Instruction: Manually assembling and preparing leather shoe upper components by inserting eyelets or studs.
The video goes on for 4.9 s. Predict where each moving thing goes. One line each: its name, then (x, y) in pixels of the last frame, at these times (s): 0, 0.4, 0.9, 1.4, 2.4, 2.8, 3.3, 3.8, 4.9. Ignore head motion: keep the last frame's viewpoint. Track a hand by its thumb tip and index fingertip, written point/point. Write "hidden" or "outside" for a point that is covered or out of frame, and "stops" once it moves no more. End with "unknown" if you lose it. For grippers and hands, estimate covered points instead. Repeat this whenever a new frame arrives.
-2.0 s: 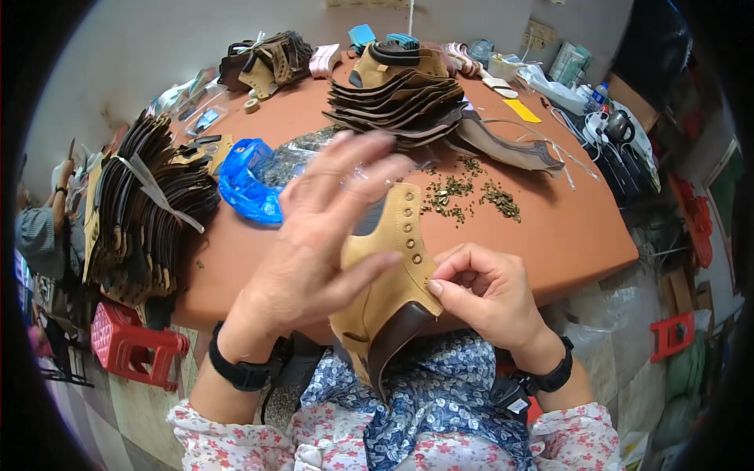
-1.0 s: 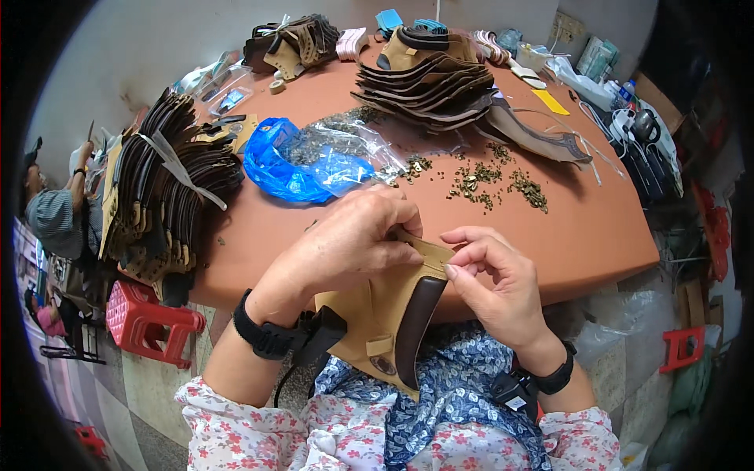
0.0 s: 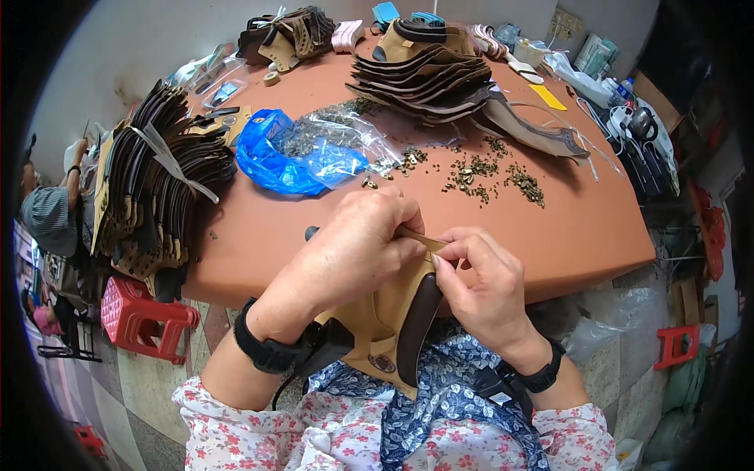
left hand: (416, 245)/(408, 235) (420, 247)/(415, 235) (422, 248)/(422, 239) (423, 248)/(424, 237) (431, 266)/(428, 251) (425, 259)/(424, 254) (426, 257)/(425, 254) (429, 254)/(428, 252) (416, 240)/(416, 242)
right hand: (441, 260)/(448, 255) (439, 259)/(449, 257) (444, 258)/(442, 243) (444, 253)/(444, 240) (452, 259)/(448, 255) (447, 261)/(446, 254) (450, 267)/(456, 260) (452, 263)/(460, 260) (430, 252)/(430, 246)

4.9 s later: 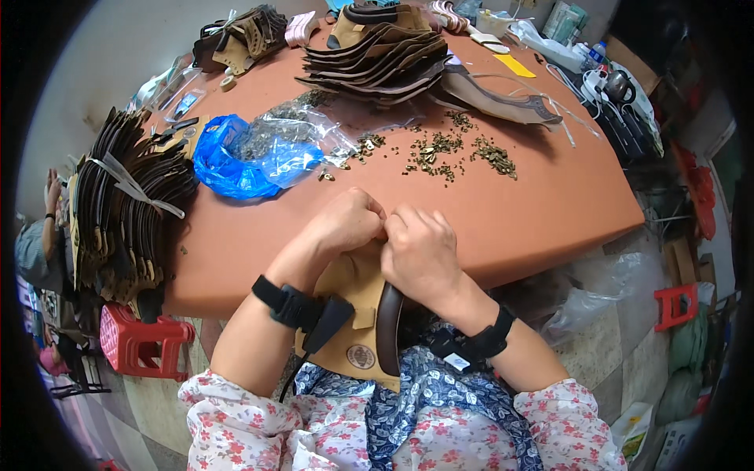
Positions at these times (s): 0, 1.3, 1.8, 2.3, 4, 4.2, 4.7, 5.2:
left hand: (381, 229)/(382, 232) (385, 226)/(386, 223) (383, 227)/(384, 227) (384, 227)/(384, 227) (389, 232)/(387, 233) stops
right hand: (394, 241)/(393, 235) (384, 252)/(389, 246) (456, 215)/(459, 213) (473, 216)/(473, 212) (407, 238)/(410, 232) (407, 234)/(413, 225) (409, 236)/(407, 233) (414, 246)/(418, 237)

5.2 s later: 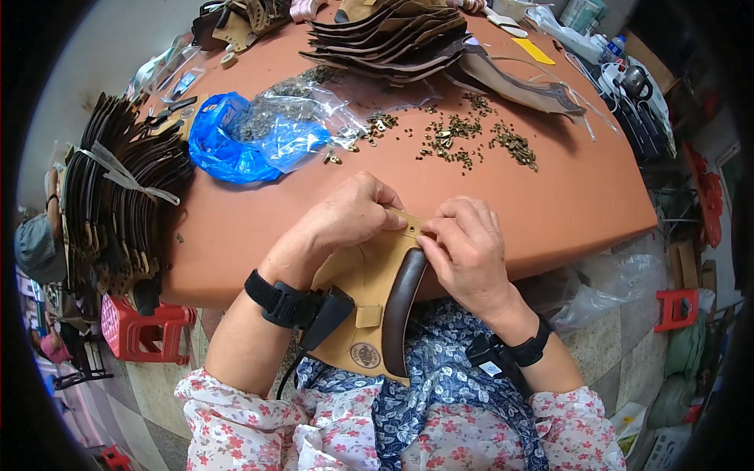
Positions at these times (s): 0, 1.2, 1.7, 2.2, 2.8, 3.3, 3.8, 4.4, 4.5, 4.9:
tan leather shoe upper with dark collar: (370, 297) (373, 295) (374, 297) (372, 301) (330, 288) (350, 254) (376, 260) (386, 280) stops
left hand: (403, 223)/(400, 224) (403, 224)/(398, 225) (408, 225)/(407, 225) (406, 236)/(407, 199) (325, 224)/(330, 194) (278, 191)/(283, 164) (324, 187)/(335, 168) (353, 194)/(366, 173) (356, 195)/(367, 175) (360, 200)/(371, 180)
right hand: (427, 238)/(432, 229) (431, 232)/(436, 227) (465, 206)/(463, 198) (442, 248)/(431, 239) (474, 209)/(472, 196) (465, 203)/(473, 203) (468, 190)/(471, 190) (387, 184)/(391, 177) (389, 185)/(393, 178) (394, 187)/(398, 179)

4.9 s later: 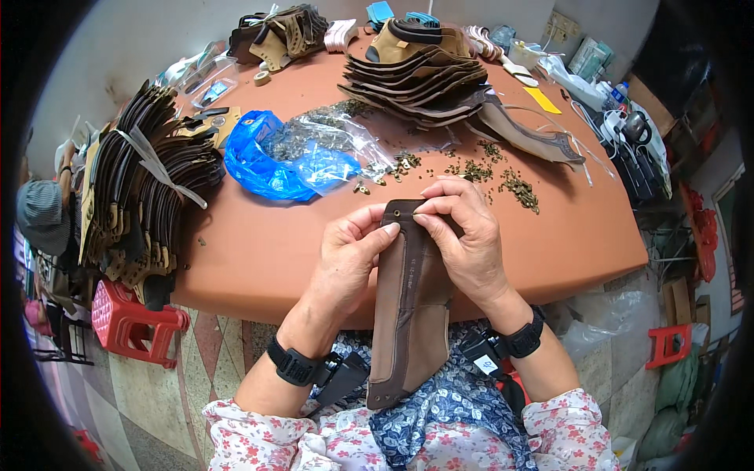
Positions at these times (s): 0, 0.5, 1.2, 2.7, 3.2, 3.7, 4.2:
tan leather shoe upper with dark collar: (411, 300) (413, 301) (414, 303) (461, 292) (462, 289) (565, 152) (555, 125)
left hand: (392, 228)/(402, 212) (399, 230)/(409, 214) (402, 233)/(415, 215) (394, 266)/(398, 250) (390, 277)/(392, 273) (369, 256)/(364, 229) (374, 266)/(368, 241)
right hand: (422, 219)/(426, 212) (426, 218)/(429, 215) (426, 217)/(430, 207) (525, 239)/(519, 238) (527, 241)/(522, 244) (646, 167)/(640, 162) (624, 111)/(619, 109)

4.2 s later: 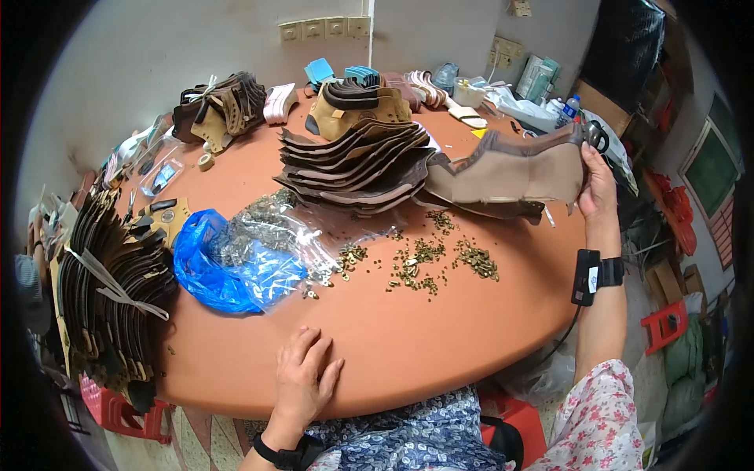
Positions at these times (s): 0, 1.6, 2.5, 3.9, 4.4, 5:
tan leather shoe upper with dark collar: (509, 174) (491, 193) stops
tan leather shoe upper with dark collar: (346, 107) (338, 122) (387, 358) (377, 349) (354, 344) (357, 343)
left hand: (337, 363)/(327, 341) (343, 365)/(332, 344) (345, 397)/(328, 325) (289, 336)/(297, 294) (271, 317)/(282, 283) (274, 324)/(286, 292)
right hand: (583, 144)/(577, 143) (376, 113)/(379, 111) (450, 429)/(446, 422) (479, 333)/(472, 327) (470, 398)/(469, 398) (491, 379)/(494, 379)

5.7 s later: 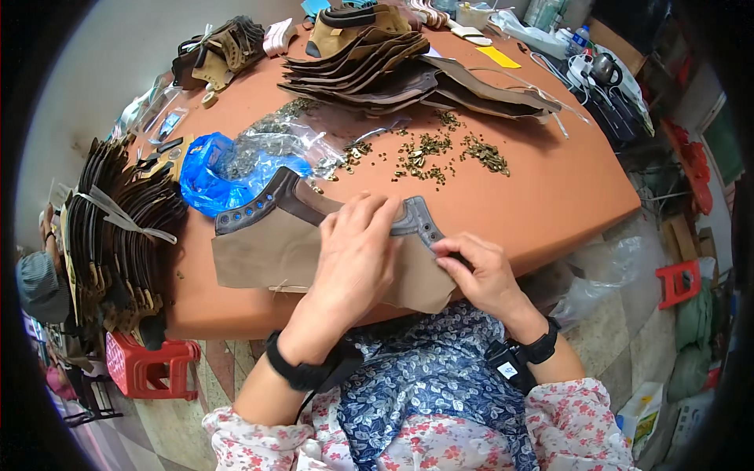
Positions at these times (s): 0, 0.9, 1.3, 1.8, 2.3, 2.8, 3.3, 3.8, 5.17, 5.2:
left hand: (384, 241)/(386, 197) (402, 234)/(395, 196) unknown
right hand: (445, 258)/(440, 245) (451, 185)/(446, 177) (466, 189)/(466, 184) (455, 189)/(457, 185) (452, 188)/(453, 184) (448, 185)/(455, 182) (424, 211)/(431, 208) (424, 208)/(430, 207) (420, 205)/(425, 200) (420, 204)/(425, 200)

